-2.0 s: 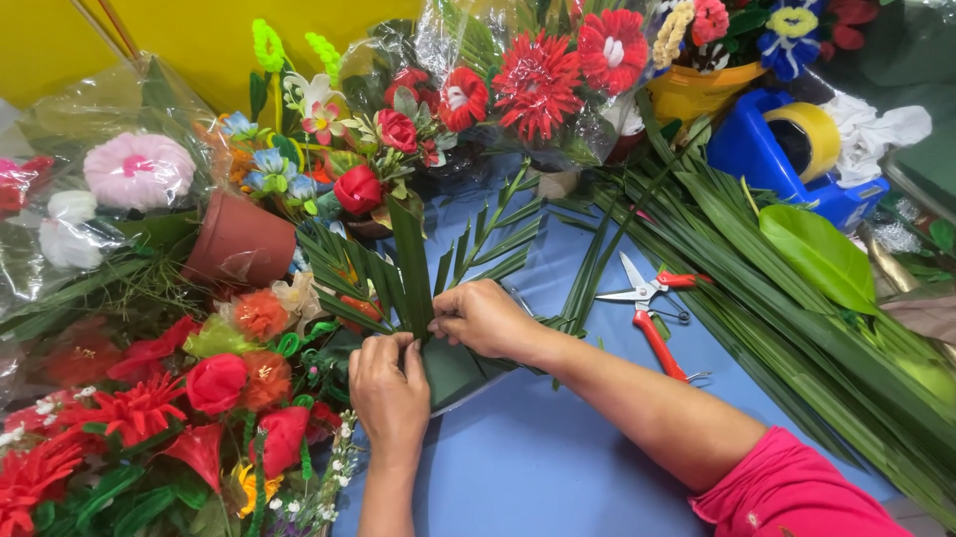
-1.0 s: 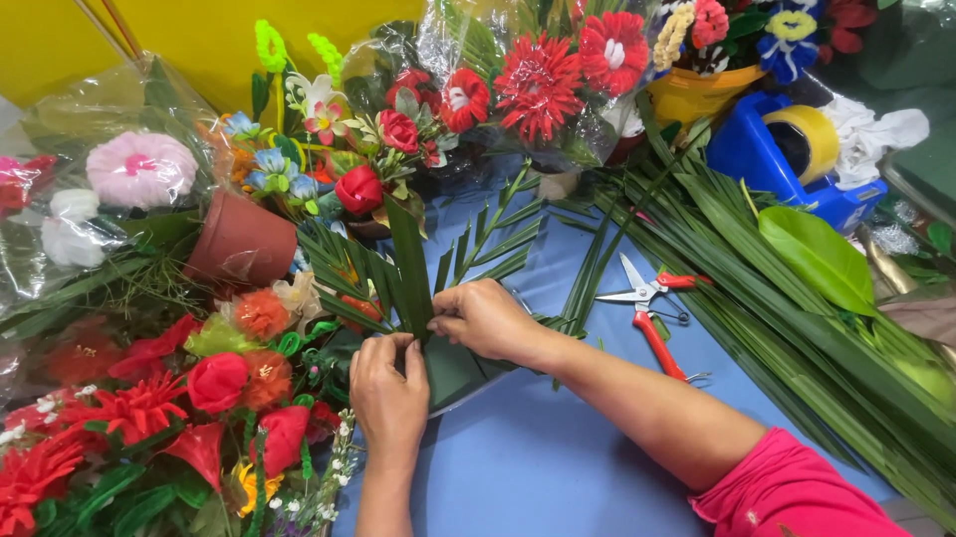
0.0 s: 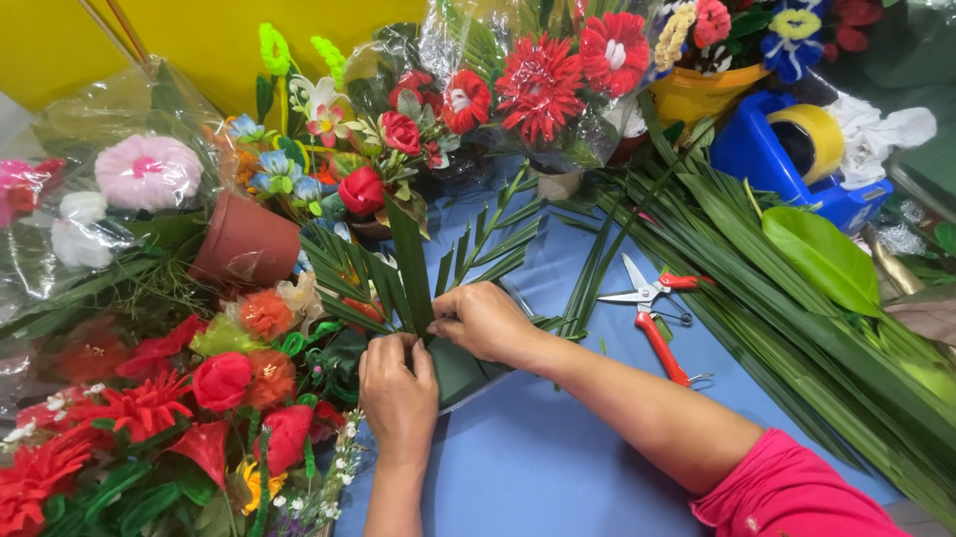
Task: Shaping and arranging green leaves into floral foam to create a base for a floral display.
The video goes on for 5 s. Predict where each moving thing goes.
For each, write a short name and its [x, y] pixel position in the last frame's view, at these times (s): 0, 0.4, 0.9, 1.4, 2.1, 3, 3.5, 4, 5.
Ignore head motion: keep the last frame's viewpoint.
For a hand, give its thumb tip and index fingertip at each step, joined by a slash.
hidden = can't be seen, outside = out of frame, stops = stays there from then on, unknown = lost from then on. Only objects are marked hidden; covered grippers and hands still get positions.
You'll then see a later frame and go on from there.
long folded green palm leaf: [411, 267] [418, 268] [392, 261] [390, 256] [396, 271] [415, 246] [411, 253] stops
left hand: [417, 347]/[413, 348] [413, 347]/[411, 349] [397, 347]/[395, 345] [407, 348]/[386, 337] [419, 353]/[393, 337] [422, 352]/[393, 335] [421, 351]/[392, 335] [400, 347]/[393, 344] [410, 348]/[406, 343]
right hand: [433, 328]/[446, 333] [434, 323]/[439, 323] [437, 316]/[431, 314] [419, 326]/[412, 271] [433, 319]/[441, 318] [449, 298]/[441, 300] [446, 305]/[440, 307] [442, 307]/[459, 309] [443, 311]/[445, 314]

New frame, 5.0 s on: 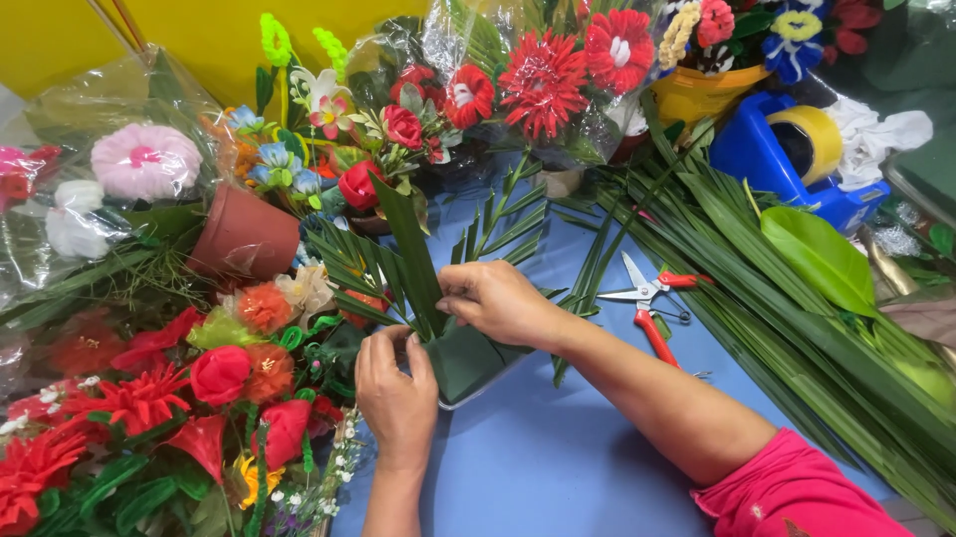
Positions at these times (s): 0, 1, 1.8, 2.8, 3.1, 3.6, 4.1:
left hand: [410, 342]/[407, 337] [427, 336]/[425, 316] [433, 312]/[426, 307] [426, 302]/[403, 314] stops
right hand: [444, 306]/[445, 309] [444, 312]/[452, 312] [445, 324]/[442, 318] stops

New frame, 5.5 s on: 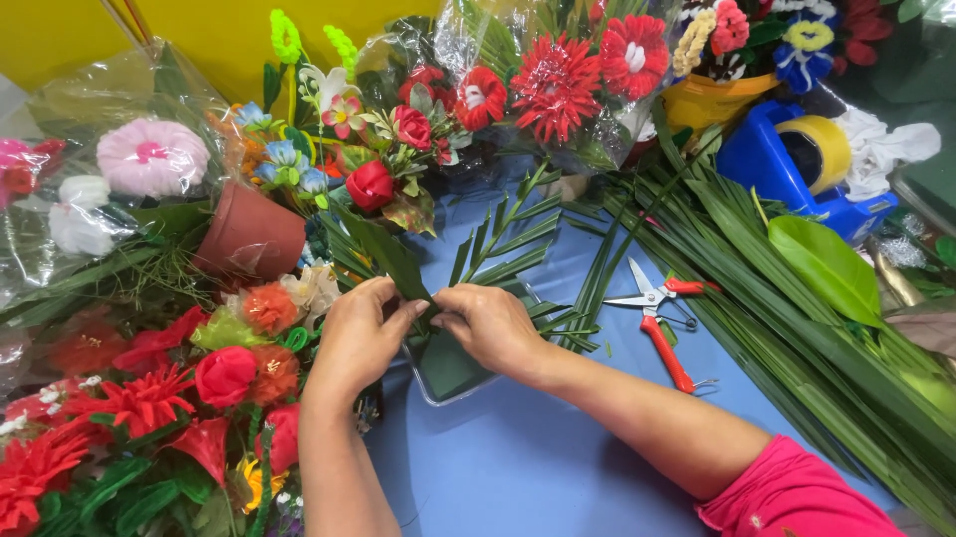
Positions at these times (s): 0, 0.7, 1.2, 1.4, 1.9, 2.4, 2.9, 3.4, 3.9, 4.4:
long folded green palm leaf: [391, 261] [390, 265] [399, 261] [393, 259] [387, 267] [386, 267] [392, 264] [399, 260] [399, 254] [410, 246]
right hand: [441, 314]/[436, 316] [440, 329]/[442, 320] [446, 322]/[447, 321] [443, 319]/[442, 320] [439, 329]/[441, 321] [445, 327]/[445, 317] [445, 326]/[453, 325] [444, 321]/[454, 326] [444, 322]/[455, 328] [447, 313]/[447, 315]

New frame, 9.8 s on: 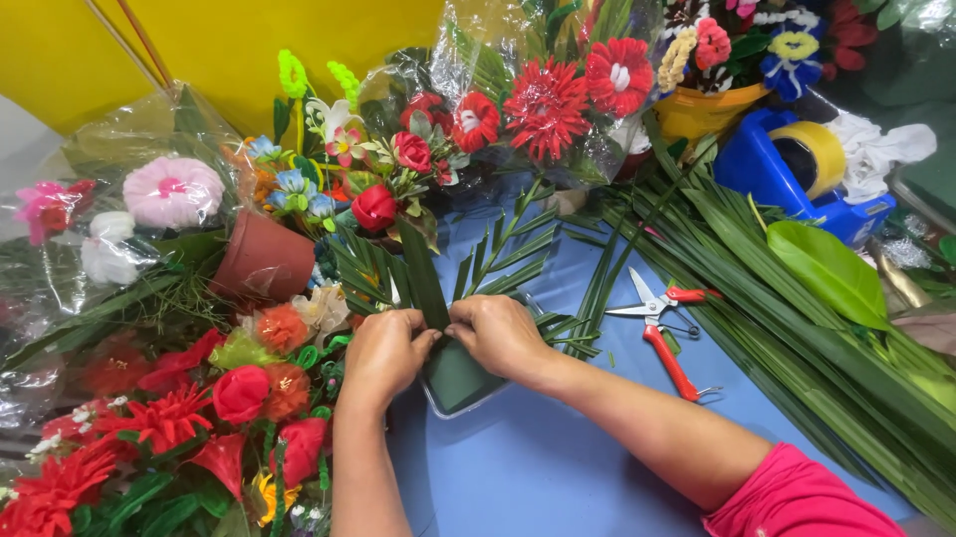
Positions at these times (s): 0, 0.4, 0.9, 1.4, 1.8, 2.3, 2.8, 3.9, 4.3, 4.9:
left hand: [431, 336]/[428, 345] [435, 339]/[431, 341] [406, 347]/[382, 364] [406, 346]/[400, 335] [416, 342]/[422, 338] [418, 349]/[418, 346] [424, 350]/[423, 345] [423, 349]/[407, 346] [427, 346]/[401, 336] [464, 383]/[431, 389]
right hand: [457, 330]/[452, 330] [458, 330]/[455, 331] [470, 315]/[471, 314] [470, 343]/[455, 337] [454, 376]/[433, 350] [451, 380]/[431, 336] [453, 386]/[431, 344] [520, 414]/[489, 367] [734, 314]/[740, 286] [770, 305]/[772, 284]

